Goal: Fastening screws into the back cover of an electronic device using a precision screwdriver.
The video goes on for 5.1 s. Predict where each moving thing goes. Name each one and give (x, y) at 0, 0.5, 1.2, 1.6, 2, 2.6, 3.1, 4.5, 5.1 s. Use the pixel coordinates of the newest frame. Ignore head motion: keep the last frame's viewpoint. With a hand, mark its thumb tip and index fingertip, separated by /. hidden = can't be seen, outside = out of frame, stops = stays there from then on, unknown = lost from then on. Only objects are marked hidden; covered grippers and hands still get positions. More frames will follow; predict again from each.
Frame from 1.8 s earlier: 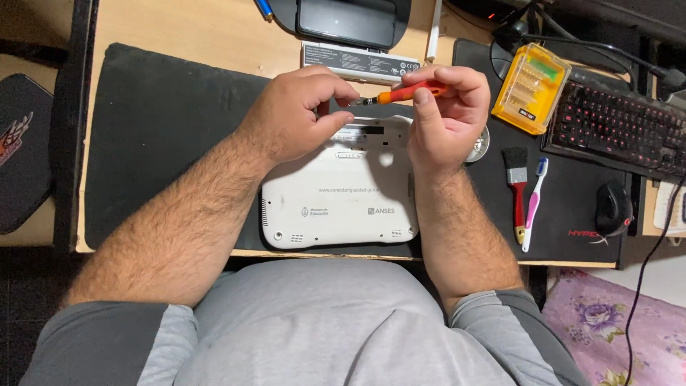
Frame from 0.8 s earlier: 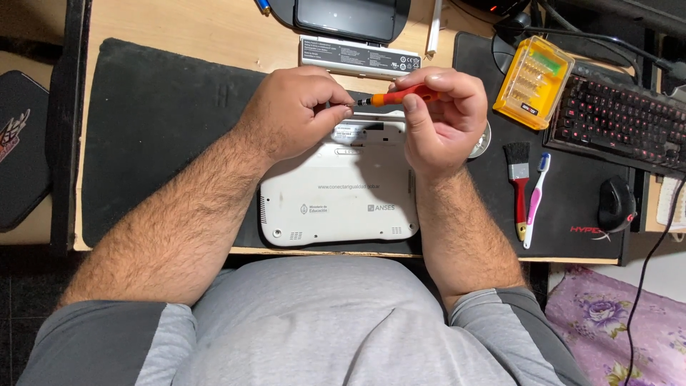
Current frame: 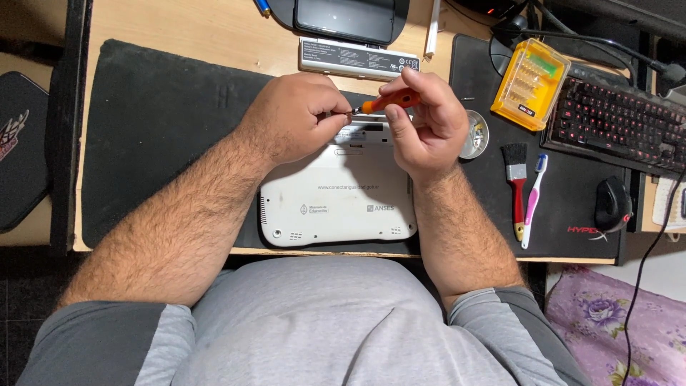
red and orange precision screwdriver: (388, 101) (387, 103) (347, 109) (340, 108) (338, 108) (326, 109) (318, 101) (315, 101) (318, 96)
white netbook laptop: (339, 181) (339, 181) (333, 179) (331, 179) (331, 180) (325, 180) (319, 184) stops
left hand: (345, 117)/(345, 119) (350, 123)/(349, 113) (293, 101)/(311, 109) (294, 101)/(312, 111) (294, 102)/(313, 111) (286, 109)/(318, 113) (333, 109)/(309, 107) (328, 118)/(320, 109) (328, 111)/(318, 103)
right hand: (391, 106)/(405, 74) (392, 106)/(405, 79) (348, 112)/(350, 97) (344, 110)/(345, 94) (343, 109)/(342, 95) (331, 106)/(328, 96) (306, 105)/(326, 97) (310, 102)/(338, 97) (310, 102)/(332, 97)

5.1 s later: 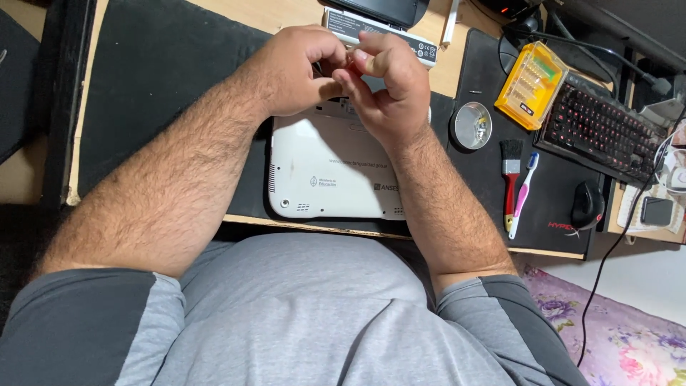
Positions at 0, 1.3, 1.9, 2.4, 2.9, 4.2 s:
red and orange precision screwdriver: (350, 66) (576, 108) (535, 107) (508, 105) (512, 102) (466, 89)
white netbook laptop: (341, 157) (352, 154) (339, 157) (342, 155) (346, 152) (360, 151)
left hand: (352, 86)/(343, 77) (326, 94)/(329, 78) (315, 97)/(314, 83) (323, 98)/(321, 84) (329, 100)/(330, 84) (406, 108)/(410, 100)
right hand: (341, 72)/(364, 69) (579, 105)/(608, 104) (532, 104)/(552, 99) (502, 103)/(516, 99) (511, 100)/(524, 95) (487, 91)/(511, 84)

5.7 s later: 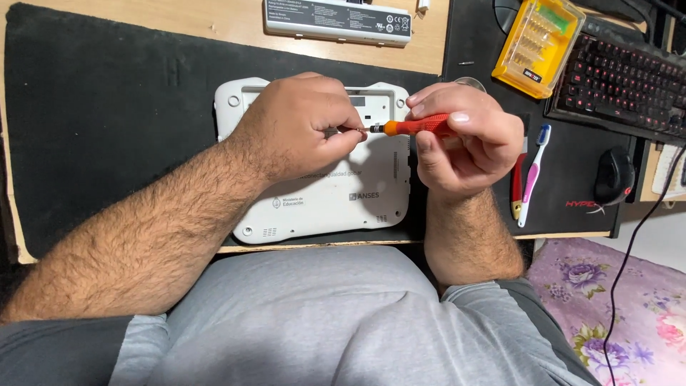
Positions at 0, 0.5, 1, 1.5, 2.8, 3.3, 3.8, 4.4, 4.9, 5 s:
red and orange precision screwdriver: (416, 127) (412, 130) (417, 127) (414, 130) (409, 90) (374, 95) (372, 97) (362, 96) (370, 93) (358, 101)
left hand: (356, 131)/(357, 136) (356, 134)/(357, 138) (362, 137)/(361, 137) (360, 138)/(360, 142) (301, 89)/(303, 93) (300, 91)/(302, 94) (300, 92)/(302, 93) (304, 92)/(301, 92) stops
right hand: (425, 131)/(455, 118) (419, 135)/(447, 124) (424, 131)/(452, 118) (418, 142)/(451, 116) (410, 93)/(438, 71) (373, 100)/(390, 77) (366, 102)/(384, 81) (361, 97)/(375, 81) (355, 99)/(384, 90) (359, 104)/(368, 93)

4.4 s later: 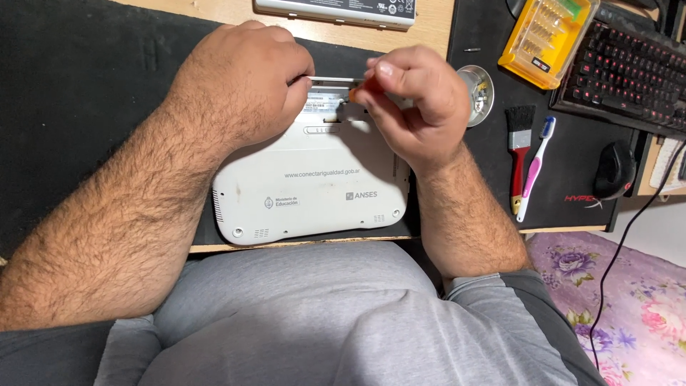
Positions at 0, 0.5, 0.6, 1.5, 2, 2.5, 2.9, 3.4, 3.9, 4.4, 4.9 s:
red and orange precision screwdriver: (364, 89) (373, 85) (360, 95) (371, 87) (380, 85) (380, 89) (381, 87) (384, 85) (380, 88) (382, 88) (376, 92)
left hand: (299, 81)/(297, 81) (300, 82)/(296, 82) (303, 86)/(295, 80) (301, 87)/(300, 82) (302, 87)/(299, 81) (300, 87)/(300, 80) (301, 88)/(301, 80) (301, 88)/(298, 80) (302, 89)/(299, 80) (306, 92)/(299, 82) (308, 95)/(298, 81)
right hand: (362, 89)/(379, 73) (357, 92)/(388, 83) (360, 97)/(371, 86) (359, 91)/(388, 84) (361, 87)/(403, 76) (364, 92)/(400, 87) (358, 90)/(403, 85) (375, 80)/(415, 82) (372, 89)/(405, 84) (365, 86)/(403, 86) (353, 97)/(383, 81)

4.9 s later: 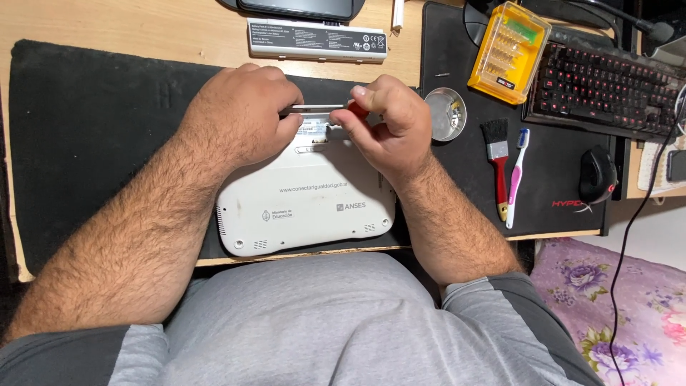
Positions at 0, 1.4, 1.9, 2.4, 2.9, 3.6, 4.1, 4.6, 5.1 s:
red and orange precision screwdriver: (353, 110) (351, 109) (325, 119) (345, 123) (415, 85) (382, 109) (388, 100) (357, 120) (284, 153)
right hand: (334, 116)/(357, 101) (335, 119)/(361, 99) (326, 127)/(327, 116) (333, 128)/(344, 116) (404, 91)/(425, 71) (372, 112)/(389, 98) (377, 102)/(394, 94) (348, 128)/(357, 117) (332, 135)/(337, 135)

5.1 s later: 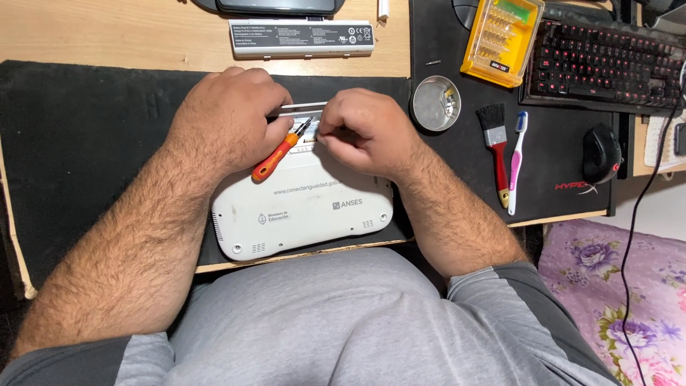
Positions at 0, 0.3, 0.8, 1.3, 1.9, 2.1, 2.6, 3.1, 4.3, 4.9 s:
red and orange precision screwdriver: (277, 154) (266, 170) (269, 164) (536, 57) (498, 83) (492, 84) (494, 79) (412, 48) (375, 83) (369, 94)
left hand: (287, 121)/(281, 110) (275, 129)/(278, 114) (273, 131)/(288, 93) (288, 125)/(276, 103) (270, 117)/(278, 107) (272, 116)/(277, 108) (264, 121)/(275, 117) (263, 86)/(277, 97) (310, 112)/(310, 91) (309, 100)/(308, 106)
right hand: (322, 133)/(326, 133) (289, 154)/(270, 148) (300, 146)/(272, 129) (515, 61)/(588, 23) (507, 70)/(533, 56) (496, 77)/(517, 60) (500, 68)/(522, 54) (417, 46)/(427, 34) (371, 74)/(387, 59) (363, 91)/(383, 71)

